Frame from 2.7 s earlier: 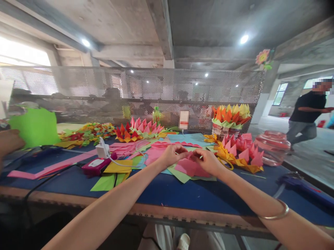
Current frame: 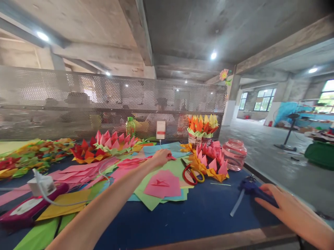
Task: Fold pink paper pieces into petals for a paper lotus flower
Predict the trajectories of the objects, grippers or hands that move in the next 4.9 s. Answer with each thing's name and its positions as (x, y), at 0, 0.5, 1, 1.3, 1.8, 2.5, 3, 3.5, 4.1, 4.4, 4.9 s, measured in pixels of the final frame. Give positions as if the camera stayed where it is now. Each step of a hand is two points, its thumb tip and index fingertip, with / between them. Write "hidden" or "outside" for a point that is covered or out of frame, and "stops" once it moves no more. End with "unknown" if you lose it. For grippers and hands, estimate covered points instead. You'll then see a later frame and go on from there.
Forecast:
dark blue hot glue gun: (257, 191) (243, 177) (228, 163) (191, 143) (179, 150) (179, 151) (181, 155) (174, 161) (185, 155) (187, 158) (186, 160)
strip of joined pink paper petals: (145, 160) (142, 158) (138, 165) (138, 164) (140, 164) (140, 163) (138, 165) (136, 170) (137, 165) (136, 163) (137, 161)
left hand: (172, 158)/(172, 157) (166, 156)/(168, 158) (162, 165)/(166, 165) (160, 164)/(165, 162) (166, 162)/(167, 161) (166, 166)/(171, 159) (166, 169)/(165, 163) (167, 173)/(168, 174) (164, 164)/(159, 167) stops

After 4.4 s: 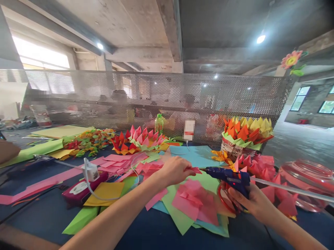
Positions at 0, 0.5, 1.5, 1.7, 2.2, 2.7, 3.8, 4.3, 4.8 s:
dark blue hot glue gun: (233, 178) (231, 181) (232, 186) (232, 186) (232, 187) (232, 186) (272, 204) outside outside
strip of joined pink paper petals: (165, 167) (166, 164) (171, 159) (171, 158) (170, 158) (170, 156) (166, 156) (168, 158) (164, 159)
left hand: (195, 173)/(190, 174) (197, 175)/(192, 175) (198, 171)/(194, 171) (198, 170)/(193, 171) (198, 170)/(193, 171) (196, 167)/(193, 169) (193, 163)/(191, 165) (196, 167)/(195, 168) (193, 169)/(191, 169)
right hand: (229, 191)/(226, 190) (227, 193)/(224, 191) (227, 193)/(223, 187) (227, 194)/(223, 186) (227, 196)/(223, 185) (228, 194)/(224, 189) (264, 213)/(259, 199) outside unknown

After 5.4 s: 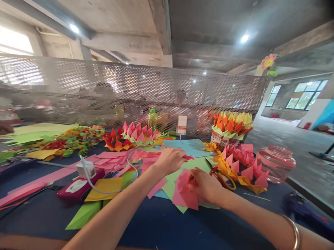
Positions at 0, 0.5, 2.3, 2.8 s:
strip of joined pink paper petals: (161, 156) (161, 157) (163, 162) (165, 163)
folded pink paper piece: (188, 183) (203, 178) (213, 172) (206, 173)
left hand: (187, 159)/(183, 159) (189, 160)/(186, 161) (195, 172)/(192, 171) (199, 177)/(192, 175)
right hand: (190, 184)/(192, 182) (209, 171)/(208, 173) (218, 173)/(216, 174) (215, 173)/(210, 173)

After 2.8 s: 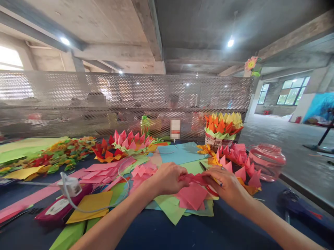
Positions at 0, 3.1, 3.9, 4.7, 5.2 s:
folded pink paper piece: (197, 178) (196, 181) (195, 181) (198, 186) (196, 185)
right hand: (206, 178)/(201, 179) (202, 182)/(204, 188) (201, 183)/(204, 191) (199, 190)/(198, 180) (200, 190)/(204, 195)

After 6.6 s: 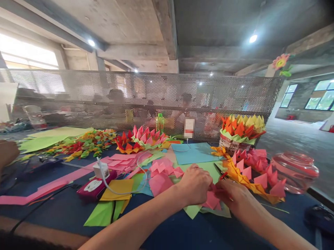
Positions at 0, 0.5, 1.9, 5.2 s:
strip of joined pink paper petals: (175, 172) (173, 169) (186, 161) (179, 163)
folded pink paper piece: (213, 187) hidden (210, 162) hidden
left hand: (209, 190)/(209, 190) (204, 186)/(204, 186) (166, 166)/(168, 159) unknown
right hand: (219, 191)/(218, 194) (214, 189)/(214, 188) (210, 164)/(210, 165) (230, 228)/(218, 197)

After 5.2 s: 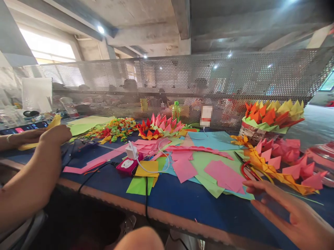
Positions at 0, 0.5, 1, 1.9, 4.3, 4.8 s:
pink paper square: (222, 173) (222, 173) (222, 173) (229, 175) (218, 163) (213, 156)
right hand: (258, 208)/(246, 181) (255, 210)/(245, 186) (258, 209)/(249, 186) (240, 179)/(239, 175) unknown

